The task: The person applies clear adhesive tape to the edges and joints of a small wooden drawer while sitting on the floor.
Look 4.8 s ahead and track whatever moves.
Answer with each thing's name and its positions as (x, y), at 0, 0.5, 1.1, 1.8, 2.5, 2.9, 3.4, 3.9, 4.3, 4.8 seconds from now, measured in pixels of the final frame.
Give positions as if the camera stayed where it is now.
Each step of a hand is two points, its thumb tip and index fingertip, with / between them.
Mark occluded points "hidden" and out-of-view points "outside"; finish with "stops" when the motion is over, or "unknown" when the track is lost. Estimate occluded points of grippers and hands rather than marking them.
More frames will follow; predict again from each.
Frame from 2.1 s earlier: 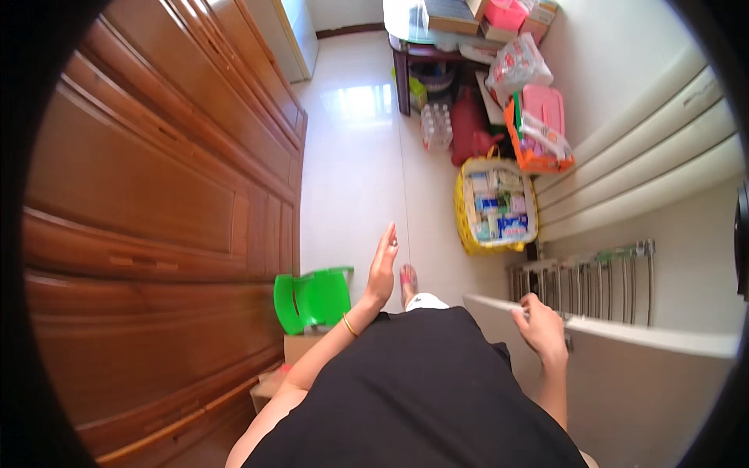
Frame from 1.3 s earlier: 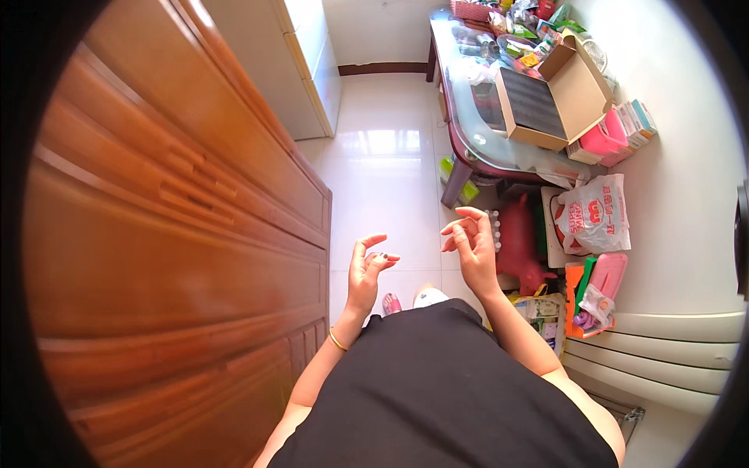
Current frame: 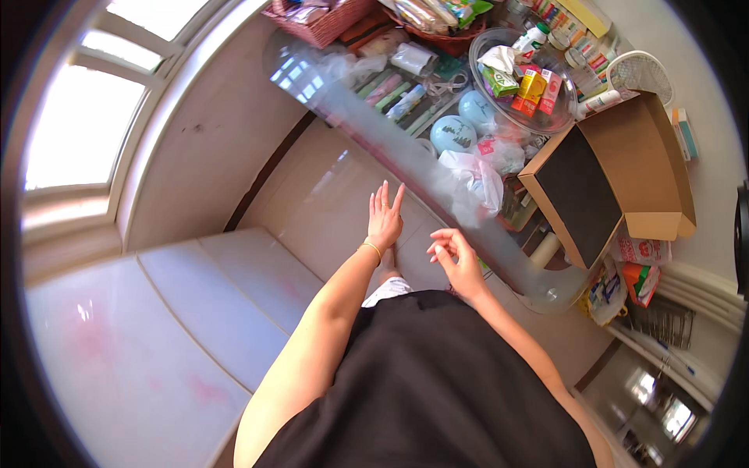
roll of clear adhesive tape: (423, 151) (423, 151) (436, 256) (592, 429) (628, 424) (633, 432) (649, 396) (656, 393) (656, 406) (652, 415)
white door with metal lever handle: hidden hidden hidden (631, 339) (631, 339) (631, 339) (631, 339) (672, 313) (678, 315) (678, 315)
left hand: (394, 216)/(401, 188) (406, 183)/(410, 169) (403, 263)/(400, 255) (546, 397)/(557, 391) (605, 401)/(609, 403) (624, 409)/(624, 412) (646, 381)/(651, 381) (647, 368)/(644, 365) (652, 386)/(653, 380) (648, 403)/(648, 401)
right hand: (439, 249)/(436, 238) (434, 248)/(433, 238) (465, 286)/(465, 275) (571, 413)/(570, 401) (600, 419)/(606, 410) (612, 424)/(613, 422) (640, 387)/(641, 385) (647, 383)/(647, 383) (647, 397)/(648, 398) (641, 410)/(642, 409)

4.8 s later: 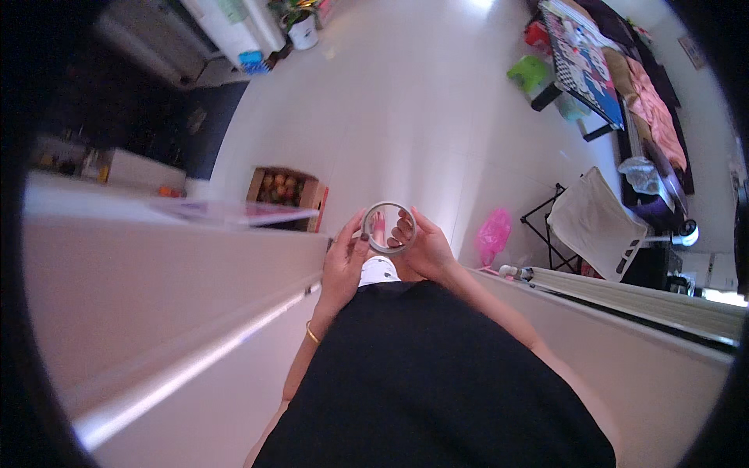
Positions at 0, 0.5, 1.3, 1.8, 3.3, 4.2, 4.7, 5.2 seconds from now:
roll of clear adhesive tape: (389, 227) (461, 118) (550, 71) (573, 71) (590, 126) (579, 135) (575, 142) (564, 170)
green wastebasket with yellow rim: (571, 108) (571, 108) (571, 108) hidden hidden (560, 115) (556, 116) (543, 161)
left hand: (362, 239)/(359, 216) (443, 107)/(447, 96) (543, 56)/(544, 58) (566, 61)/(564, 61) (595, 132)/(586, 129) (581, 140)/(573, 140) (579, 148)/(571, 151) (567, 175)/(563, 178)
right hand: (414, 205)/(405, 217) (485, 117)/(473, 116) (565, 79)/(557, 79) (582, 75)/(575, 74) (584, 116)/(580, 120) (569, 116)/(563, 121) (566, 131)/(563, 132) (561, 154)/(558, 155)

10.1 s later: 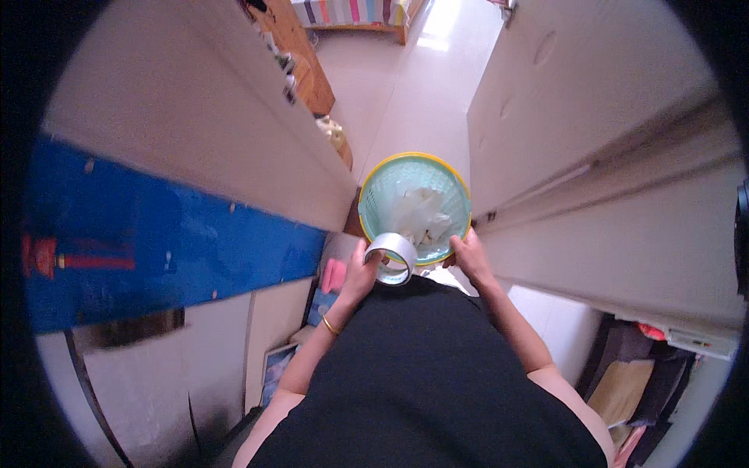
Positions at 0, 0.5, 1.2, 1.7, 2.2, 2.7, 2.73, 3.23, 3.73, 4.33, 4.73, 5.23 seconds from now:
roll of clear adhesive tape: (390, 259) (391, 139) (370, 37) (359, 11) outside outside outside (262, 3) (237, 14) (236, 19) (246, 24) (262, 40)
green wastebasket with yellow rim: (415, 209) (410, 83) (382, 4) outside outside outside outside outside (228, 4) (225, 11) (233, 18) (245, 36)
left hand: (381, 251)/(378, 248) (383, 132)/(381, 130) (365, 34)/(363, 33) (353, 11)/(350, 11) outside outside/(281, 1) (282, 0)/(279, 2) (258, 4)/(256, 7) (234, 15)/(233, 18) (234, 20)/(233, 22) (243, 25)/(243, 28) (259, 43)/(260, 45)
right hand: (451, 236)/(450, 228) (446, 113)/(443, 111) (410, 24)/(410, 26) outside/(384, 1) outside outside outside outside (249, 2)/(251, 5) (247, 8)/(249, 11) (255, 16)/(256, 19) (267, 32)/(268, 34)

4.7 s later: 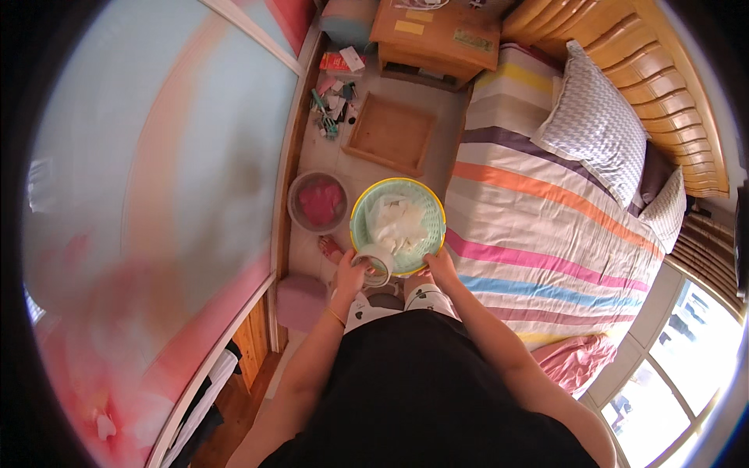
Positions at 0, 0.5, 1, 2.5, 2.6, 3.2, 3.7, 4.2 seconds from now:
roll of clear adhesive tape: (372, 266) (376, 247) (371, 232) (389, 288) (393, 281) (406, 240) (374, 217) (359, 226)
green wastebasket with yellow rim: (398, 227) (387, 210) (379, 197) (372, 185) stops
left hand: (366, 260)/(367, 253) (368, 243)/(367, 242) (366, 227)/(364, 226) (389, 278)/(389, 277) (395, 271)/(395, 271) (403, 240)/(404, 238) (369, 218)/(372, 214) (353, 223)/(351, 216)
right hand: (425, 257)/(425, 248) (412, 239)/(413, 237) (404, 222)/(405, 219) (396, 221)/(398, 216) (394, 219)/(396, 215) (360, 262)/(360, 259) (364, 249)/(364, 242) (370, 244)/(370, 221)

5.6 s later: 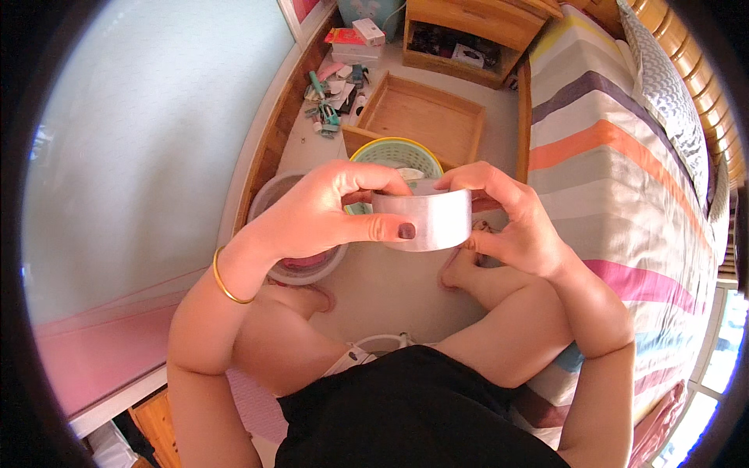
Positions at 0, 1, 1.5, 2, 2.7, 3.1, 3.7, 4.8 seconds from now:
roll of clear adhesive tape: (423, 218) (444, 242) (438, 236) (439, 240) (444, 224) (442, 235) stops
left hand: (414, 237)/(402, 221) (433, 256)/(418, 250) (439, 252)/(432, 247) (429, 251)/(441, 245) (455, 263)/(437, 226) (446, 264)/(439, 236) (437, 257)/(441, 241) (432, 247)/(427, 249)
right hand: (459, 239)/(448, 189) (474, 250)/(466, 203) (469, 239)/(474, 207) (469, 238)/(475, 208) (464, 239)/(479, 197) (468, 240)/(478, 206) stops

